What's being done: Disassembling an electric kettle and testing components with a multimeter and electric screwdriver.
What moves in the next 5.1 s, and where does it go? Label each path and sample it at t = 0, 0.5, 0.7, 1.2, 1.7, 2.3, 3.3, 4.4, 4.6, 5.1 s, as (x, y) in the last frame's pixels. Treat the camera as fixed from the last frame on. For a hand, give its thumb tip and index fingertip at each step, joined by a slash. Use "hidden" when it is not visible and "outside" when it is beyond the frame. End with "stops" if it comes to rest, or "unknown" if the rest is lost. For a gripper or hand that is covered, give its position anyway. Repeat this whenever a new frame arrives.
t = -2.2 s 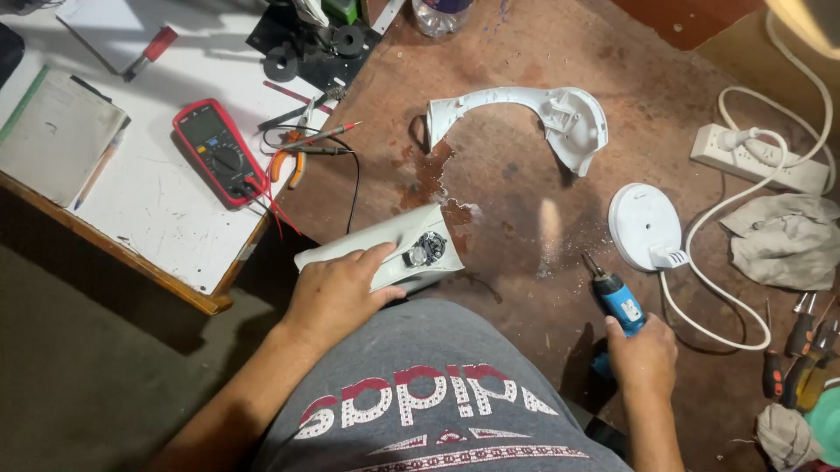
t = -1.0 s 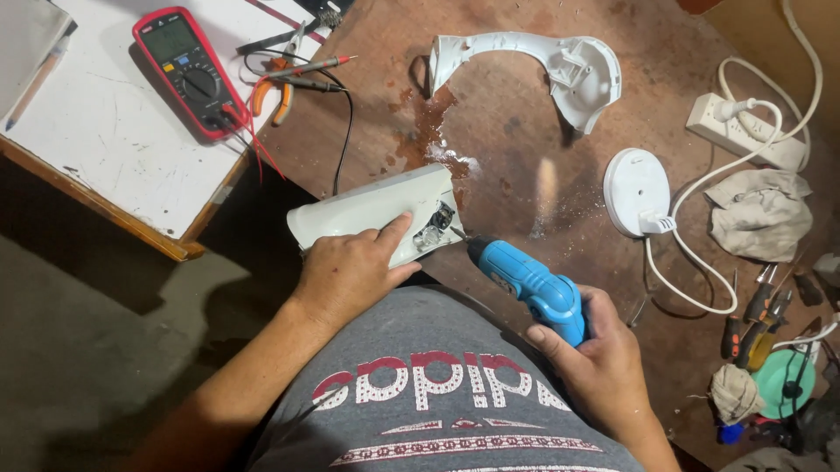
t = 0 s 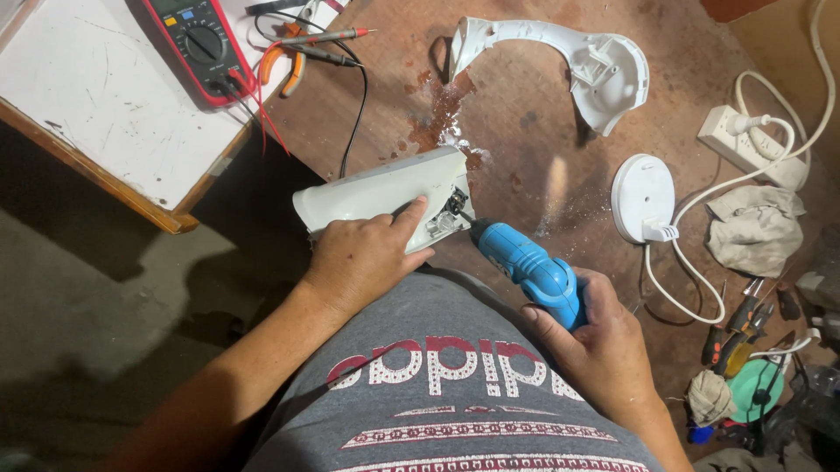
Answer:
blue electric screwdriver: (530, 265) (532, 265) (530, 263) (534, 261) (532, 259) (540, 236) (545, 227) (572, 219) (576, 222) (542, 239)
left hand: (432, 258)/(420, 197) (433, 255)/(421, 196) (434, 256)/(420, 195) (435, 253)/(420, 193) (434, 254)/(420, 193) (435, 250)/(421, 191) (439, 252)/(424, 191) (436, 239)/(425, 191) (435, 239)/(424, 192) (441, 247)/(425, 188)
right hand: (531, 316)/(563, 281) (530, 317)/(563, 279) (530, 315)/(562, 279) (535, 313)/(566, 279) (535, 312)/(566, 274) (553, 283)/(579, 235) (566, 276)/(589, 232) (594, 259)/(611, 212) (602, 256)/(623, 218) (541, 273)/(559, 214)

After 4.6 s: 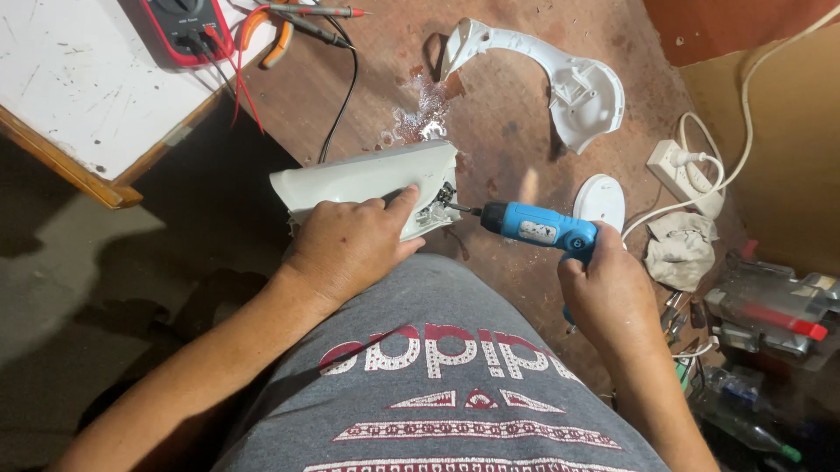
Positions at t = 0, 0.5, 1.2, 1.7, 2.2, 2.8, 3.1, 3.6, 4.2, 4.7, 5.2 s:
blue electric screwdriver: (551, 232) (526, 246) (512, 240) (519, 241) stops
right hand: (574, 265)/(592, 232) (525, 279)/(541, 223) (513, 283)/(528, 219) (512, 279)/(532, 225) stops

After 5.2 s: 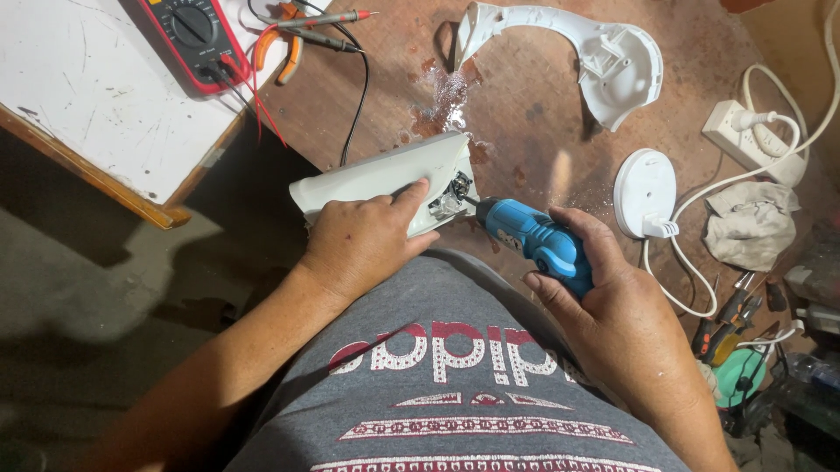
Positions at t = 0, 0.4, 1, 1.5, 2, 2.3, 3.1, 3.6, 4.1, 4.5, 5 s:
white electric kettle body: (382, 189) (383, 188) (383, 188) (384, 190) (391, 205) (391, 205) (385, 192) stops
blue electric screwdriver: (539, 239) (541, 239) (541, 240) (589, 219) (583, 208) (580, 227) (529, 248) (527, 251) (526, 246) (510, 251) (512, 251)
clear plastic kettle switch lever: (444, 207) (445, 206) (445, 207) (442, 209) (442, 218) (442, 218) (436, 228) stops
left hand: (436, 241)/(421, 180) (438, 241)/(421, 180) (437, 241)/(421, 179) (444, 252)/(417, 181) (450, 134)/(465, 138) (426, 69)/(425, 89) (436, 257)/(452, 168) (435, 255)/(452, 165) (434, 254)/(453, 167) stops
right hand: (533, 283)/(555, 219) (535, 283)/(555, 217) (536, 282)/(557, 217) (586, 254)/(621, 191) (591, 244)/(613, 183) (575, 261)/(609, 210) (526, 298)/(550, 238) (524, 300)/(547, 241) (522, 296)/(548, 235) (509, 305)/(532, 235) (508, 303)/(530, 236)

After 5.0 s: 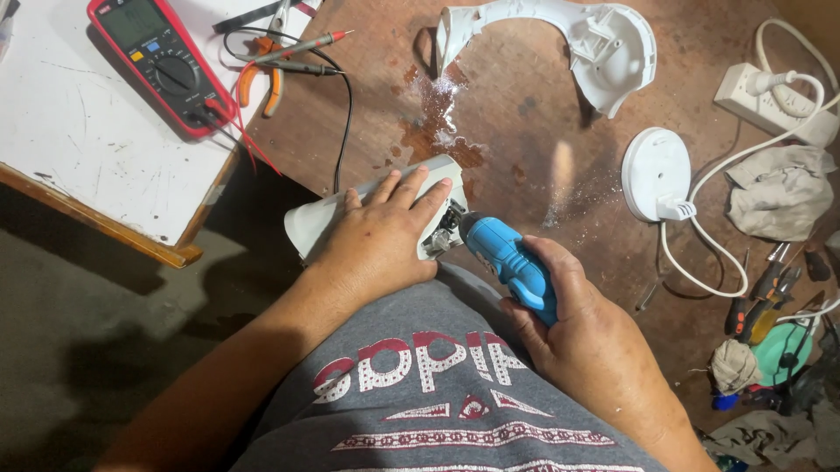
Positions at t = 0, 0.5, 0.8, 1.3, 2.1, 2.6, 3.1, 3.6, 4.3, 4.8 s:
blue electric screwdriver: (511, 261) (510, 261) (509, 262) (512, 262) (515, 261) (515, 262) (517, 263) (517, 263) (586, 227) (580, 219)
clear plastic kettle switch lever: (440, 240) (439, 240) (439, 240) (440, 240) (440, 240) (440, 240) (441, 241) (441, 240) (435, 237) (422, 217)
left hand: (433, 270)/(446, 181) (434, 269)/(447, 181) (434, 269)/(447, 180) (434, 269)/(447, 179) (435, 269)/(448, 179) (433, 270)/(447, 180) (435, 270)/(449, 180) (435, 269)/(448, 180) (412, 291)/(414, 191) (423, 175)/(397, 161)
right hand: (512, 314)/(528, 243) (511, 315)/(529, 243) (512, 316)/(528, 244) (511, 316)/(529, 245) (515, 317)/(532, 244) (516, 319)/(534, 245) (518, 321)/(535, 247) (517, 320)/(536, 247) (586, 239)/(605, 210) (571, 233)/(600, 230)

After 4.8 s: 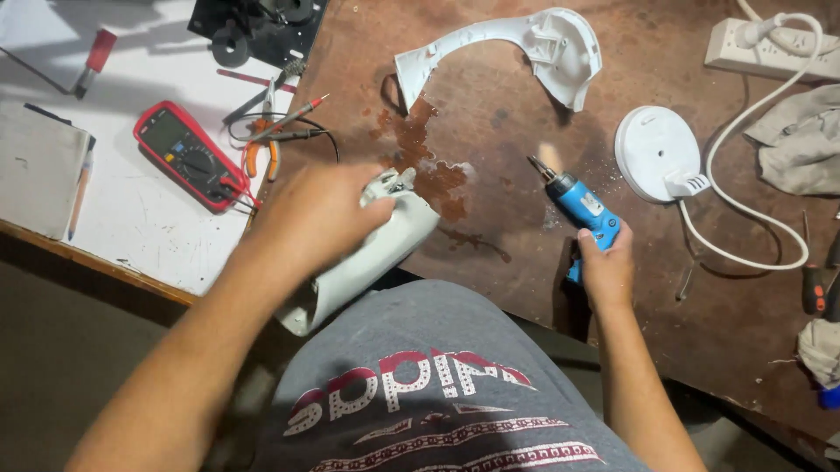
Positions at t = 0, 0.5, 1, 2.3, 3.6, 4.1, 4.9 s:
white electric kettle body: (364, 252) (366, 191) (348, 228) (337, 235) (326, 229) (320, 225) (330, 226)
blue electric screwdriver: (587, 214) (585, 216) (595, 223) (574, 213) (568, 212) (568, 212) (590, 216)
clear plastic kettle switch lever: (401, 240) (385, 223) (368, 206) (368, 242) hidden (412, 194) (410, 185)
left hand: (389, 203)/(372, 195) (436, 147)/(419, 130) (340, 238)/(348, 196) (352, 280)/(342, 232) (370, 262)/(358, 216) (364, 255)/(347, 211) (366, 256)/(348, 206)
right hand: (583, 230)/(617, 220) (573, 236)/(613, 222) (425, 203)/(420, 184) (560, 229)/(597, 213) (385, 230)/(395, 217) (426, 186)/(412, 192) (574, 240)/(617, 237)

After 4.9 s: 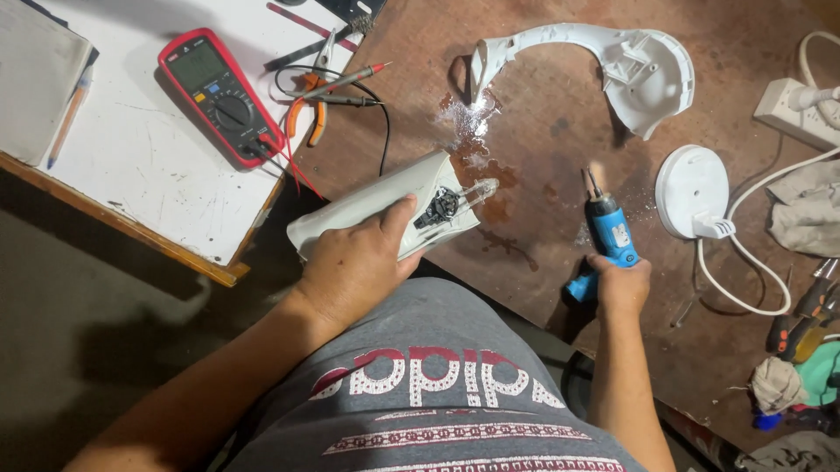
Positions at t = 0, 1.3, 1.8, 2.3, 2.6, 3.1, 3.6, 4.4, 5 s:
blue electric screwdriver: (612, 237) (506, 266) (485, 259) (488, 259) (489, 259) (488, 258) (488, 257) (489, 261) (496, 267)
right hand: (588, 255)/(626, 259) (519, 314)/(543, 280) (500, 309)/(536, 252) (501, 306)/(541, 256) (504, 307)/(538, 257) (502, 308)/(540, 254) (503, 308)/(541, 254) (506, 314)/(540, 256) (508, 318)/(544, 259)

